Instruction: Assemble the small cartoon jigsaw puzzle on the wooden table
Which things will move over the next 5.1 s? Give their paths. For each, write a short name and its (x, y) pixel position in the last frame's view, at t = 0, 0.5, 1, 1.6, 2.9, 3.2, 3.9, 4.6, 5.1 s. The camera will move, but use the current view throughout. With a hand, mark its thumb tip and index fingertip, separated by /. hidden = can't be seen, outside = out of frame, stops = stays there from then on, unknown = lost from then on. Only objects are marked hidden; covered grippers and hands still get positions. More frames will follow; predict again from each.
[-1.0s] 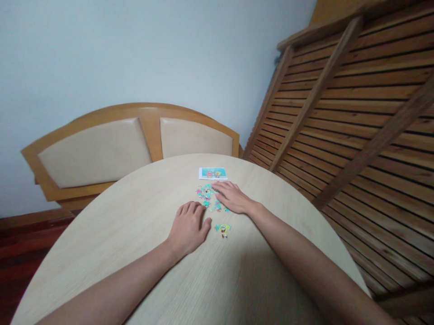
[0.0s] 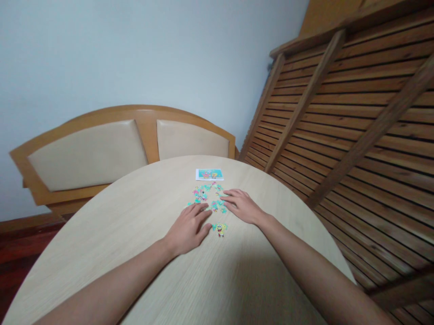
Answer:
teal jigsaw piece: hidden hidden (230, 207) (230, 209) (228, 235) (226, 234) (229, 237) stops
left hand: (209, 224)/(213, 213) (208, 226)/(210, 216) (213, 240)/(222, 236) (213, 239)/(220, 238) (212, 246)/(222, 242) stops
right hand: (225, 203)/(219, 199) (226, 209)/(219, 203) (234, 208)/(230, 206) (233, 212)/(226, 209) (233, 239)/(231, 235) (231, 240)/(229, 234) (229, 224)/(228, 222) (223, 196)/(225, 188) (209, 198)/(210, 191)

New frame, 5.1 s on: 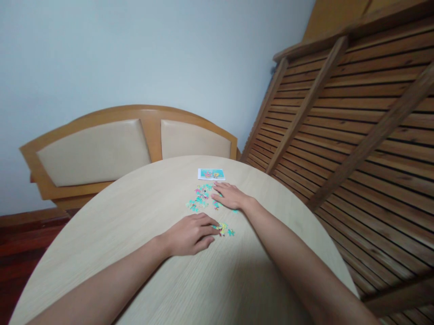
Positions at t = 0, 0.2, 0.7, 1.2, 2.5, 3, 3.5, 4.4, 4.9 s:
teal and yellow jigsaw piece: hidden hidden hidden hidden hidden (192, 205) (190, 205) (192, 220) (207, 236)
left hand: (213, 240)/(222, 236) (213, 239)/(221, 236) (212, 240)/(221, 236) (212, 239)/(222, 236) (190, 207)/(195, 205) (189, 206)/(192, 205) (189, 204)/(190, 205) (193, 216)/(198, 216) (209, 230)/(215, 231)
right hand: (212, 195)/(212, 189) (207, 195)/(208, 188) (216, 199)/(214, 193) (218, 197)/(221, 197) (215, 221)/(209, 207) unknown

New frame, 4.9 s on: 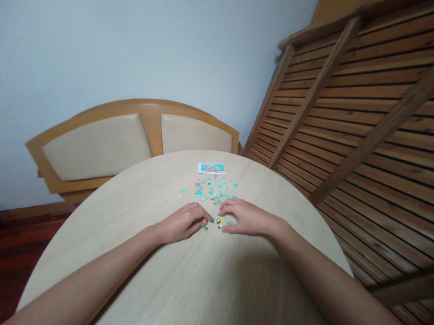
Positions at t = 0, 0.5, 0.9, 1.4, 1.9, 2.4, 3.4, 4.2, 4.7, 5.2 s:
yellow and teal jigsaw piece: hidden hidden hidden hidden hidden hidden hidden (187, 195) (187, 202) (196, 210)
left hand: (206, 222)/(212, 223) (204, 228)/(209, 221) (208, 225)/(212, 222) (212, 227)/(214, 226) (212, 230)/(213, 232) (200, 210)/(204, 199) (191, 201)/(193, 199) (187, 198)/(189, 192) (183, 204)/(189, 205) (197, 212)/(199, 213)

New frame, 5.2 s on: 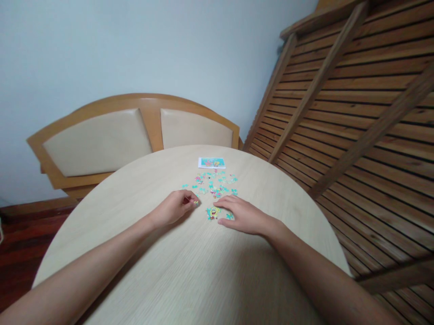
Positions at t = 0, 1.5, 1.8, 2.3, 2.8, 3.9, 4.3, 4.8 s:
yellow and teal jigsaw piece: (196, 202) (227, 196) (225, 198) (223, 203) (220, 214) stops
left hand: (196, 204)/(199, 205) (210, 223)/(218, 221) stops
right hand: (219, 222)/(212, 207) (227, 198)/(225, 196) (226, 200)/(224, 198) (223, 207)/(221, 203) (220, 221)/(219, 214) (222, 220)/(217, 214) (220, 219)/(216, 214) (225, 212)/(222, 211)

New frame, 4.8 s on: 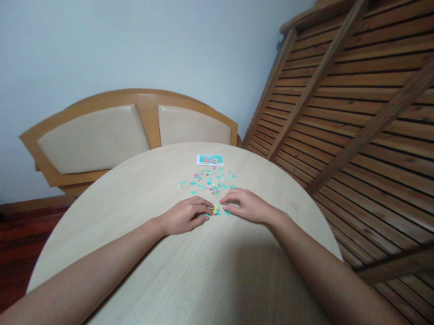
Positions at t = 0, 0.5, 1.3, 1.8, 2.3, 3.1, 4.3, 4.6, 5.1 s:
turquoise jigsaw piece: hidden hidden hidden hidden hidden hidden (232, 187) (232, 188) (241, 189)
left hand: (208, 218)/(215, 216) (212, 229)/(219, 216) (212, 234)/(223, 217) (212, 233)/(222, 216) (213, 234)/(222, 217) (213, 234)/(223, 217) (212, 234)/(221, 221) (211, 233)/(220, 222) (210, 231)/(217, 224)
right hand: (223, 208)/(220, 206) (229, 216)/(226, 211) (226, 214)/(224, 211) (225, 214)/(224, 210) (224, 213)/(224, 211) (223, 213)/(223, 211) (234, 194)/(233, 194) (235, 194)/(233, 195) (240, 191)/(241, 188)

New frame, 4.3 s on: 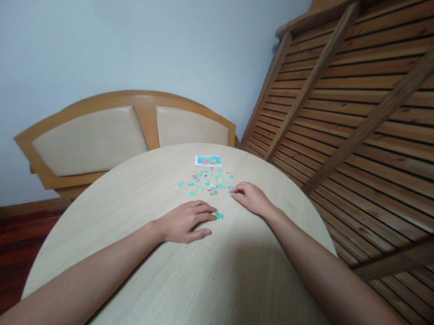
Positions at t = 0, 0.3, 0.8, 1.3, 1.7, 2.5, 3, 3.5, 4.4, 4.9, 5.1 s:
turquoise jigsaw piece: (230, 188) (231, 188) (239, 190) (230, 189) (230, 188) hidden hidden hidden hidden hidden hidden
multicolored jigsaw piece: hidden hidden hidden hidden hidden hidden hidden hidden (206, 181) (205, 192) (207, 200)
left hand: (210, 234)/(220, 221) (210, 233)/(218, 222) (209, 231)/(216, 224) (209, 231)/(218, 222) (209, 230)/(218, 221) (209, 230)/(219, 220) (210, 231)/(220, 220) (209, 231)/(220, 220) (205, 184)/(209, 178) (204, 202)/(209, 197) (205, 207)/(211, 202)
right hand: (232, 194)/(231, 194) (233, 195)/(231, 195) (238, 192)/(239, 188) (233, 195)/(232, 192) (232, 197)/(233, 198) (230, 196)/(229, 197) (225, 193)/(225, 194) (225, 198)/(224, 199) (214, 213)/(209, 202) (214, 219)/(209, 198) (218, 218)/(212, 204)

